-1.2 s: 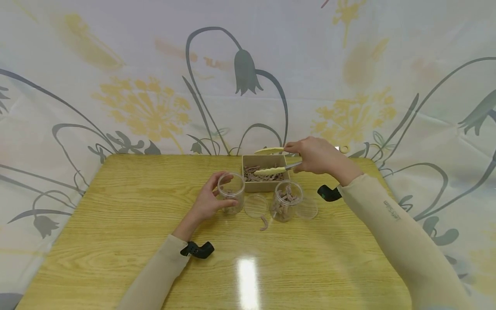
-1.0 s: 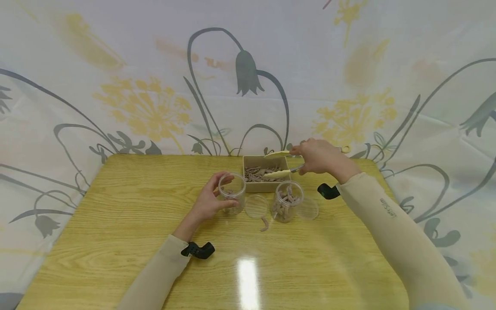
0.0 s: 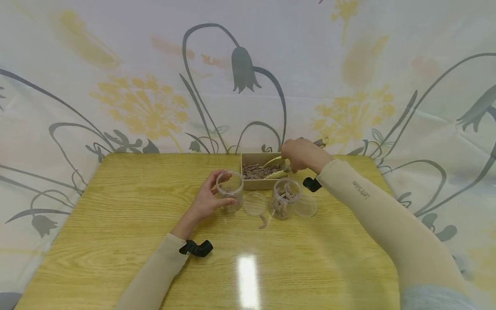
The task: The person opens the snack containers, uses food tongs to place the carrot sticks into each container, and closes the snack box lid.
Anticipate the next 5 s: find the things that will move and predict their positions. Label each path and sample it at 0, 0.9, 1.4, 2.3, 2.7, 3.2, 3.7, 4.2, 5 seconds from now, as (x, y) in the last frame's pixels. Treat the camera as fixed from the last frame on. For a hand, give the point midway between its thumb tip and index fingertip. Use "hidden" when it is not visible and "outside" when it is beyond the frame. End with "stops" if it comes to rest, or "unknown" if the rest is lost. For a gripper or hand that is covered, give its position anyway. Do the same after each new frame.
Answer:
yellow-tipped metal food tongs: (284, 164) (286, 162) (287, 157) (270, 159) (259, 168) (251, 168) (248, 169) (260, 165) (283, 159)
bunch of brownish carrot sticks: hidden (263, 168) (261, 158) (233, 163) (228, 176) (227, 178) (227, 180) hidden hidden
right hand: (290, 166) (289, 166) (290, 159) (270, 162) (261, 171) (257, 169) (257, 171) (263, 168) (283, 162)

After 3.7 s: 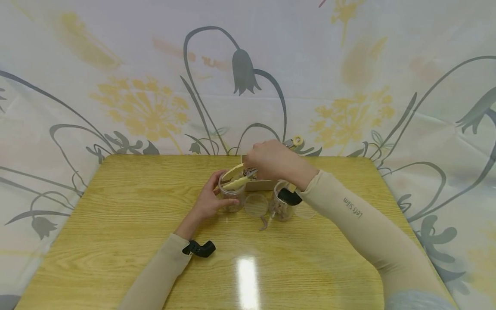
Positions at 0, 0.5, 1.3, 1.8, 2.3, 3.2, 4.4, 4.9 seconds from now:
yellow-tipped metal food tongs: (248, 171) (260, 167) (283, 161) (277, 164) (274, 164) (276, 165) (278, 152) (269, 163)
bunch of brownish carrot sticks: hidden hidden hidden hidden hidden (249, 172) (239, 157) (229, 175)
right hand: (257, 172) (263, 170) (283, 164) (278, 167) (277, 166) (279, 168) (279, 155) (271, 168)

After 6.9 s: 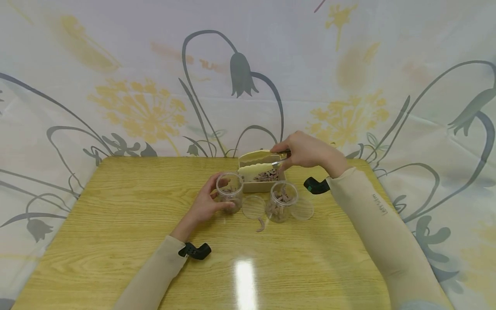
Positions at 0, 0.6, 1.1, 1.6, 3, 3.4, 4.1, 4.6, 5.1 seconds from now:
yellow-tipped metal food tongs: (278, 159) (289, 165) (279, 166) (280, 168) (285, 161) (277, 161) (267, 167) (261, 173) (258, 175)
bunch of brownish carrot sticks: hidden hidden hidden (267, 175) (259, 161) (245, 161) (232, 172) (228, 179) (226, 181)
right hand: (277, 162) (290, 167) (285, 172) (287, 172) (286, 165) (277, 165) (267, 171) (262, 177) (260, 178)

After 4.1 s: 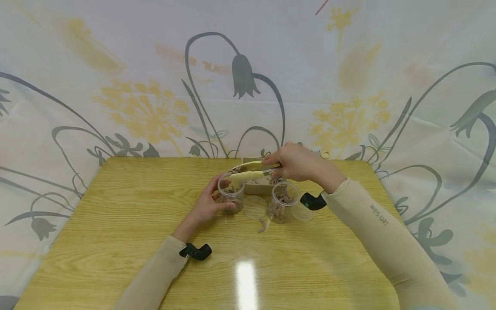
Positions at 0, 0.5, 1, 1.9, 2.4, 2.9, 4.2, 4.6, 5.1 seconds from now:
yellow-tipped metal food tongs: (268, 168) (263, 173) (260, 175) (280, 161) (292, 164) (279, 170) (272, 170) (272, 169) (273, 162)
bunch of brownish carrot sticks: (234, 172) (229, 179) (228, 181) hidden hidden hidden hidden hidden hidden
right hand: (269, 172) (263, 177) (262, 179) (279, 165) (293, 166) (282, 173) (274, 171) (275, 171) (276, 167)

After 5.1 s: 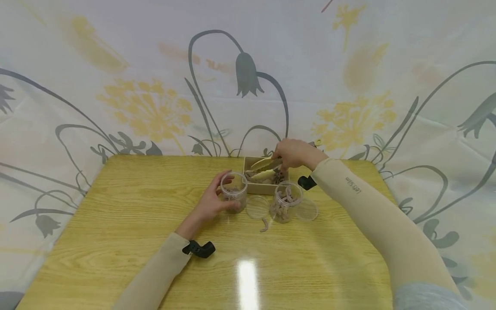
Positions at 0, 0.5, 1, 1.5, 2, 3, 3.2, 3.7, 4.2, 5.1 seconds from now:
yellow-tipped metal food tongs: (276, 161) (281, 168) (280, 165) (285, 159) (284, 153) (268, 171) (277, 165) (296, 159) (287, 163) (284, 162)
bunch of brownish carrot sticks: hidden hidden (259, 170) (259, 163) (246, 155) (234, 187) hidden hidden hidden hidden
right hand: (279, 167) (283, 170) (282, 169) (286, 163) (283, 159) (270, 175) (278, 167) (298, 161) (295, 170) (289, 160)

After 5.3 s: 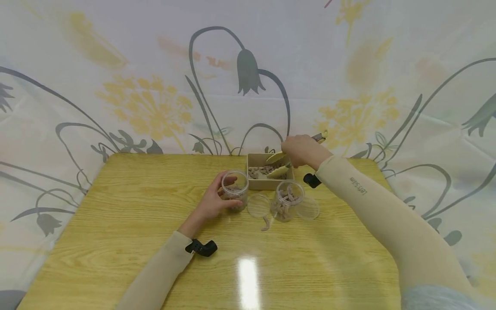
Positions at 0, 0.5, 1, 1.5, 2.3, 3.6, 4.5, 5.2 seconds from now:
yellow-tipped metal food tongs: (289, 161) (289, 162) (289, 162) (293, 161) (293, 151) (262, 169) (269, 163) (297, 160)
bunch of brownish carrot sticks: hidden (268, 170) (265, 167) (264, 165) (256, 153) (231, 181) hidden hidden
right hand: (293, 160) (292, 165) (292, 166) (295, 164) (294, 155) (266, 174) (269, 167) (297, 164)

